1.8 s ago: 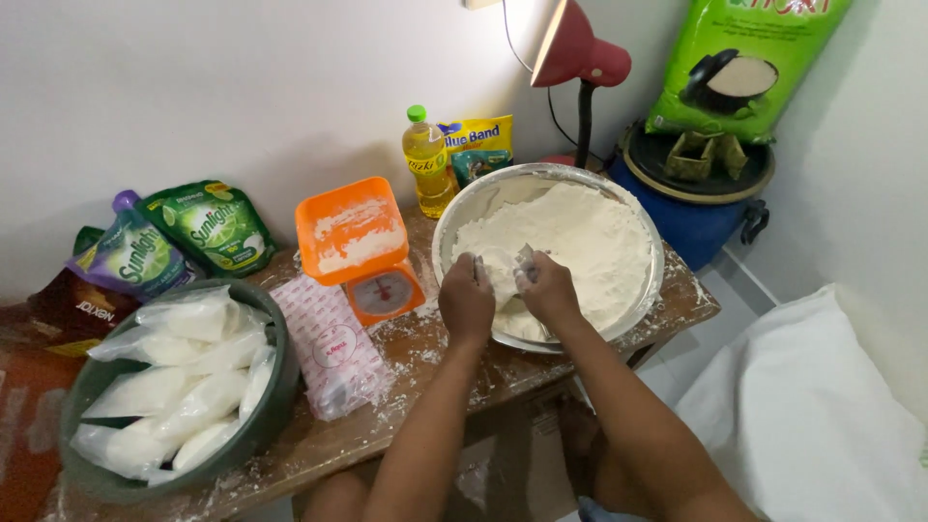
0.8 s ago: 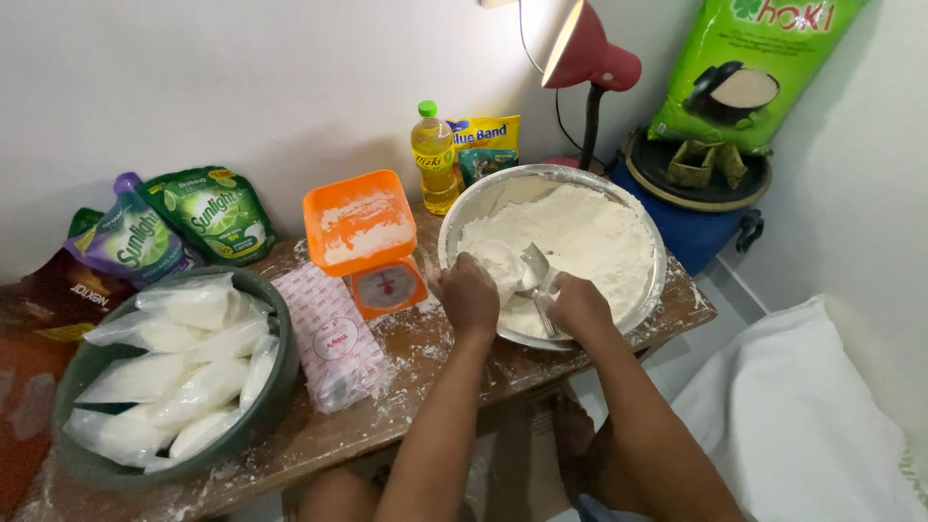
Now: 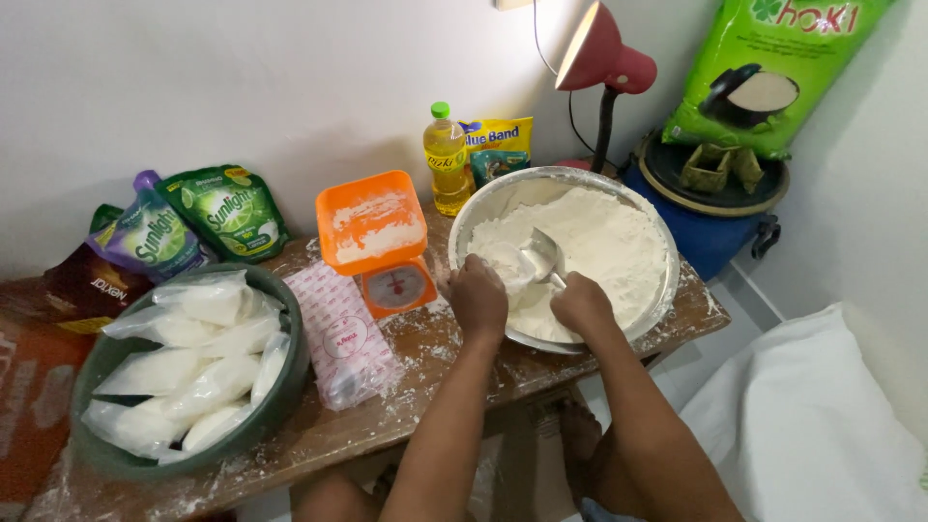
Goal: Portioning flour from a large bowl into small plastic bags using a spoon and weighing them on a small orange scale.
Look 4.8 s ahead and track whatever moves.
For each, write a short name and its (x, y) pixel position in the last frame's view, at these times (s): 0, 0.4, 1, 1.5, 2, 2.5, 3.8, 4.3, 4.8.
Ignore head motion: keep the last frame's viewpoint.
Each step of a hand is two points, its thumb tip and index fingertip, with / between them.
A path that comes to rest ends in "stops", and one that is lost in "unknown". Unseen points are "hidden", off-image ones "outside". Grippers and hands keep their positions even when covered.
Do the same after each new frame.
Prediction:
metal flour scoop: (548, 264) (595, 277) (591, 295) (561, 275) (562, 270) (555, 269) (511, 237) (569, 255) (555, 286)
right hand: (558, 300)/(565, 292) (608, 315)/(618, 307) (600, 321)/(610, 318) (573, 308)/(585, 302) (586, 296)/(584, 290) (580, 306)/(577, 292) (530, 233)/(533, 225) (588, 300)/(591, 286) (557, 316)/(567, 306)

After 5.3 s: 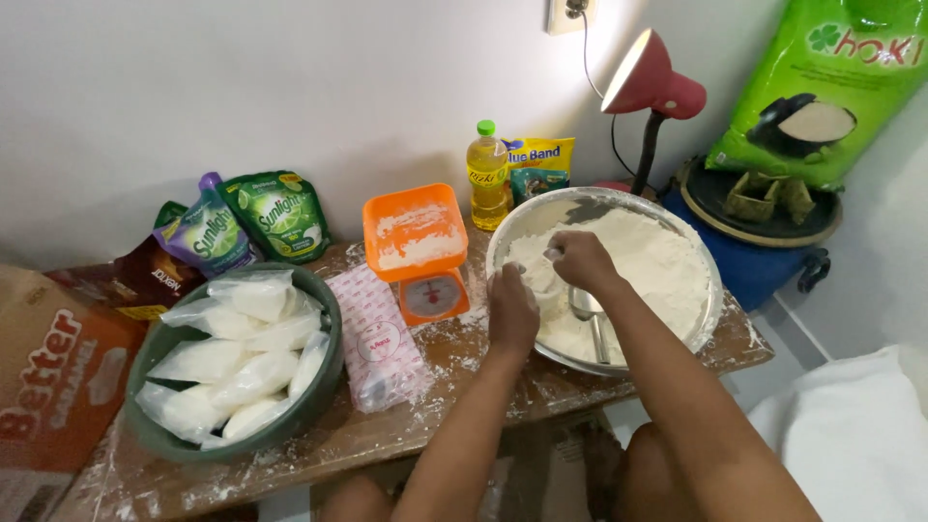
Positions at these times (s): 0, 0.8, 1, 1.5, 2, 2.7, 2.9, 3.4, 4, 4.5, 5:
small clear plastic bag of flour: (536, 274) (553, 269) (550, 274) (551, 273) (548, 275) (550, 264) (545, 261) (549, 255) (548, 250) (551, 217) (491, 189)
left hand: (522, 288)/(523, 275) (525, 261)/(526, 270) (533, 256)/(529, 261) (519, 259)/(515, 255) (527, 252)/(525, 258) (521, 253)/(513, 246) (514, 240)/(511, 244) (534, 237)/(525, 235) (516, 229)/(515, 227) (519, 190)/(515, 192) (452, 158)/(454, 165)
right hand: (551, 258)/(547, 248) (577, 242)/(579, 243) (572, 255)/(578, 256) (573, 263)/(581, 259) (565, 260)/(576, 260) (584, 251)/(581, 244) (576, 237)/(579, 239) (576, 232)/(583, 234) (575, 216)/(577, 220) (578, 177)/(579, 178) (520, 139)/(524, 142)

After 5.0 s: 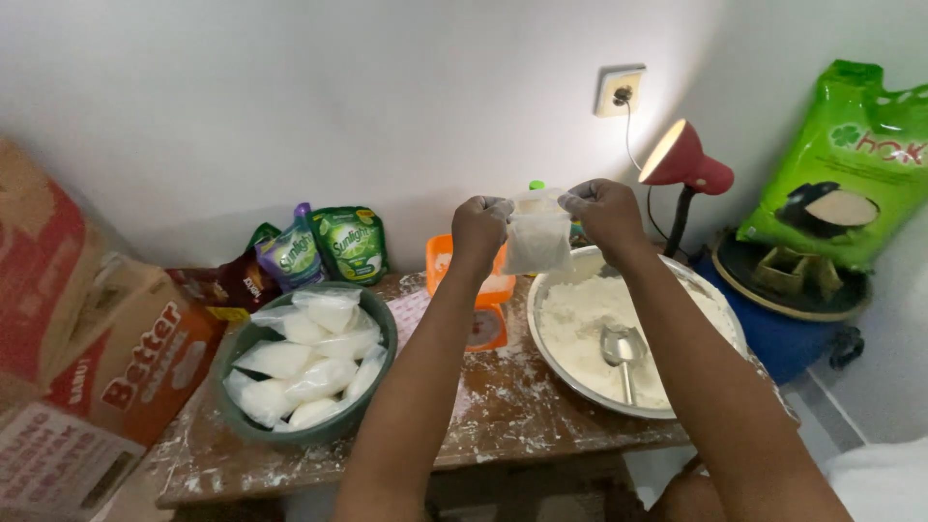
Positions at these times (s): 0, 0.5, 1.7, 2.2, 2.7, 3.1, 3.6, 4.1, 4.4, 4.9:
small clear plastic bag of flour: (538, 235) (476, 237) (469, 264) (473, 270) (475, 269) (475, 269) (475, 269) (477, 273) (475, 267) (467, 257)
left hand: (508, 206)/(508, 212) (452, 207)/(452, 213) (445, 271)/(443, 273) (445, 292)/(440, 286) (444, 301)/(441, 296) (443, 300)/(438, 299) (444, 302)/(441, 300) (451, 293)/(442, 288) (455, 284)/(448, 279) (444, 258)/(442, 261)
right hand: (567, 195)/(570, 198) (504, 199)/(506, 200) (488, 264)/(497, 260) (511, 277)/(516, 268) (525, 289)/(524, 283) (526, 291)/(526, 286) (524, 291)/(523, 285) (516, 287)/(519, 274) (500, 279)/(508, 263) (488, 249)/(494, 247)

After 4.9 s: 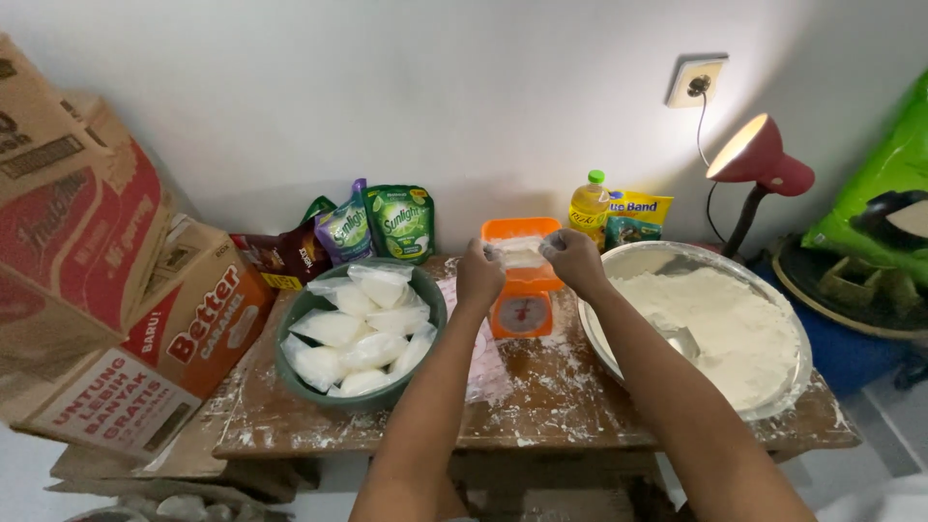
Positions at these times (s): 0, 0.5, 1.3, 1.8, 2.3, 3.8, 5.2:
small clear plastic bag of flour: (521, 254) (521, 235) (559, 215) (643, 246) (656, 290) (644, 350) (648, 354)
left hand: (498, 253)/(495, 256) (496, 221)/(492, 222) (530, 191)/(524, 194) (615, 218)/(610, 219) (620, 270)/(617, 268) (625, 333)/(620, 330) (645, 355)/(640, 351)
right hand: (542, 247)/(547, 245) (543, 216)/(548, 215) (587, 184)/(589, 186) (679, 208)/(680, 212) (687, 261)/(684, 267) (660, 337)/(671, 340) (667, 330)/(662, 346)

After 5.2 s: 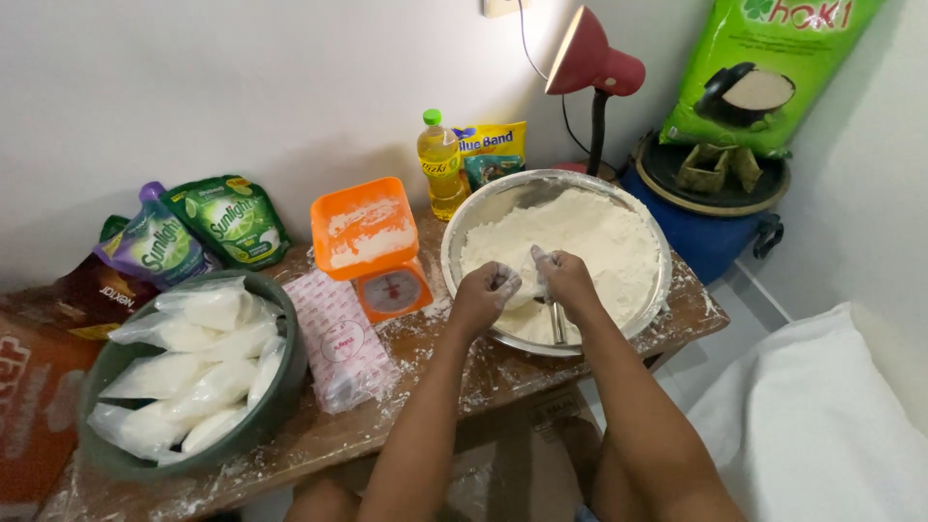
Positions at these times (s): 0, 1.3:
small clear plastic bag of flour: (522, 281) (503, 271)
left hand: (518, 284)/(514, 281) (477, 260)/(485, 273)
right hand: (536, 252)/(536, 269) (517, 263)/(521, 252)

